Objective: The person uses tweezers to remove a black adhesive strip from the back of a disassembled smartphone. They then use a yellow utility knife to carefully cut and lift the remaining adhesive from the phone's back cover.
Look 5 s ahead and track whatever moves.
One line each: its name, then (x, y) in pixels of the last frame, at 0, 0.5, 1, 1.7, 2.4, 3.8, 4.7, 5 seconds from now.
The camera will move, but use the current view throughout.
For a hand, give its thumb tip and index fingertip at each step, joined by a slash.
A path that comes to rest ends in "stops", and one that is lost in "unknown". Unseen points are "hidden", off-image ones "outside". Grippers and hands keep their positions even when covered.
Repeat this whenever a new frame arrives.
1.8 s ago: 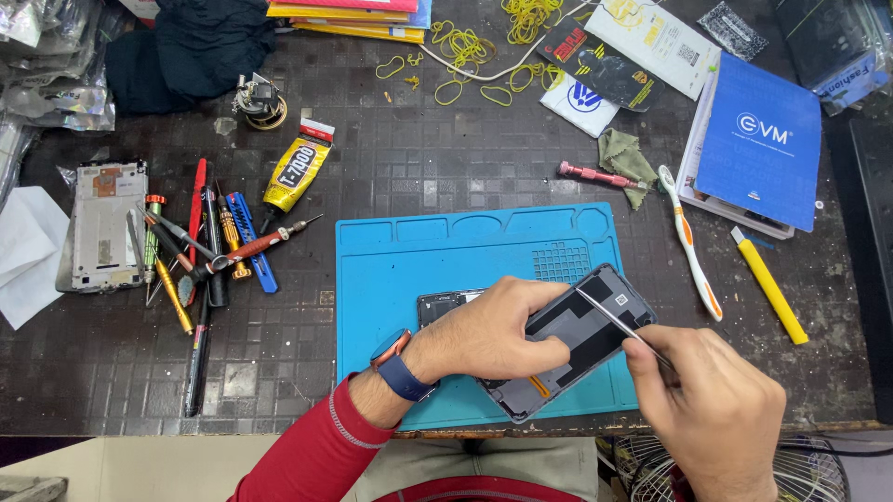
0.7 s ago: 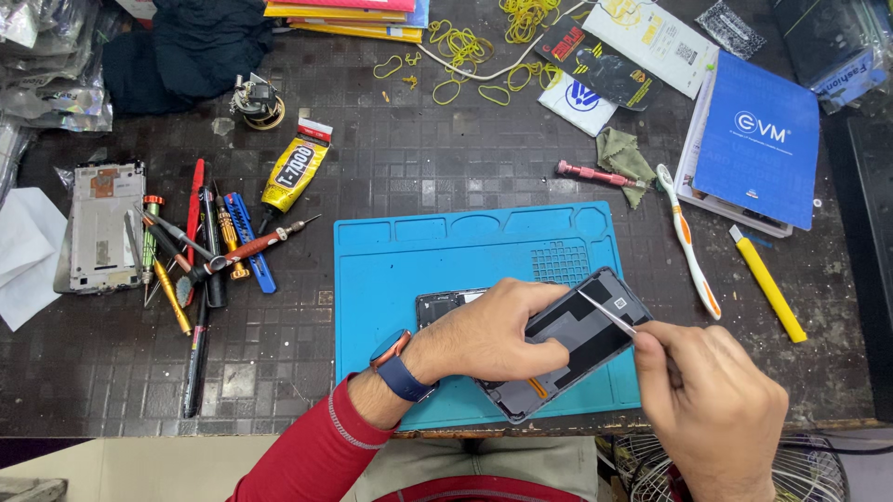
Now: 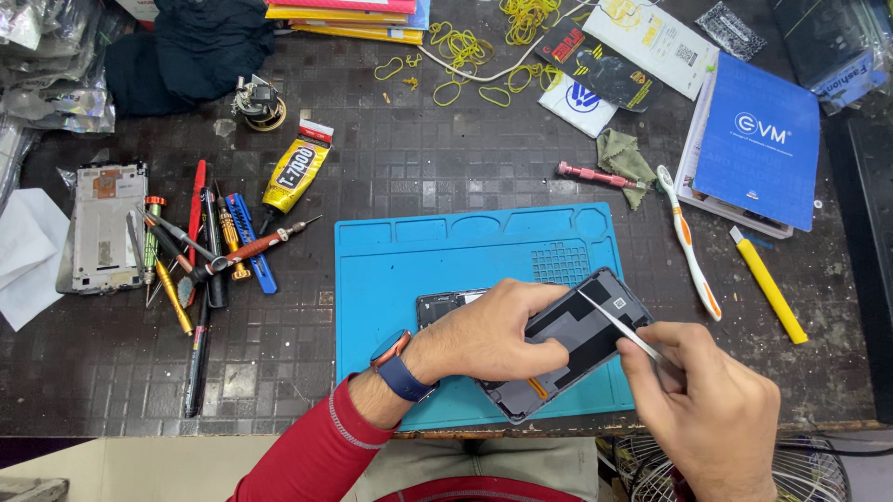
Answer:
grey phone back cover: (565, 344) (564, 344) (565, 344) (565, 345) (568, 346) (554, 344) (546, 343) (542, 341)
metal tweezers: (629, 333) (629, 333) (630, 330) (633, 332) (626, 343) (599, 333) (594, 332) (592, 328)
left hand: (555, 351)/(577, 328) (554, 351)/(579, 326) (557, 350)/(581, 325) (555, 351)/(579, 328) (557, 348)/(582, 323) (582, 302)/(578, 317) (581, 301)/(571, 323) (578, 290)/(564, 317)
right hand: (628, 342)/(650, 341) (628, 342)/(651, 339) (633, 341)/(650, 340) (644, 337)/(657, 338) (619, 349)/(655, 340) (619, 359)/(642, 355) (613, 355)/(626, 354) (604, 354)/(632, 335)

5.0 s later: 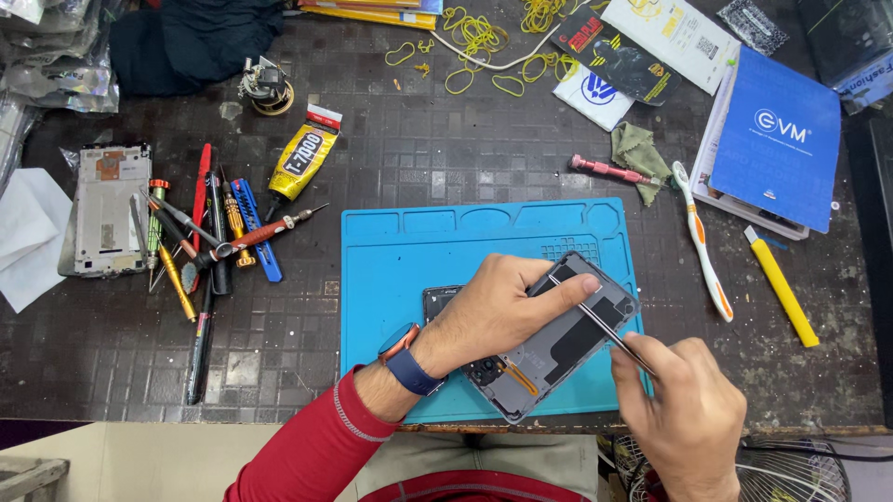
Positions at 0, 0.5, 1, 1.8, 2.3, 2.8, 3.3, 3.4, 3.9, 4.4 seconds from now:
left hand: (590, 284)/(573, 311) (595, 294)/(577, 316) (591, 285)/(576, 308) (584, 277)/(568, 309) (587, 277)/(570, 308) (597, 290)/(573, 308) (601, 306)/(579, 306) stops
right hand: (612, 350)/(642, 332) (620, 353)/(624, 364) (620, 339)/(637, 332) (614, 339)/(633, 336) (607, 340)/(628, 339) (620, 334)/(636, 325) (617, 329)/(635, 323) (612, 331)/(636, 323) (614, 325)/(632, 327) (607, 331)/(631, 325)

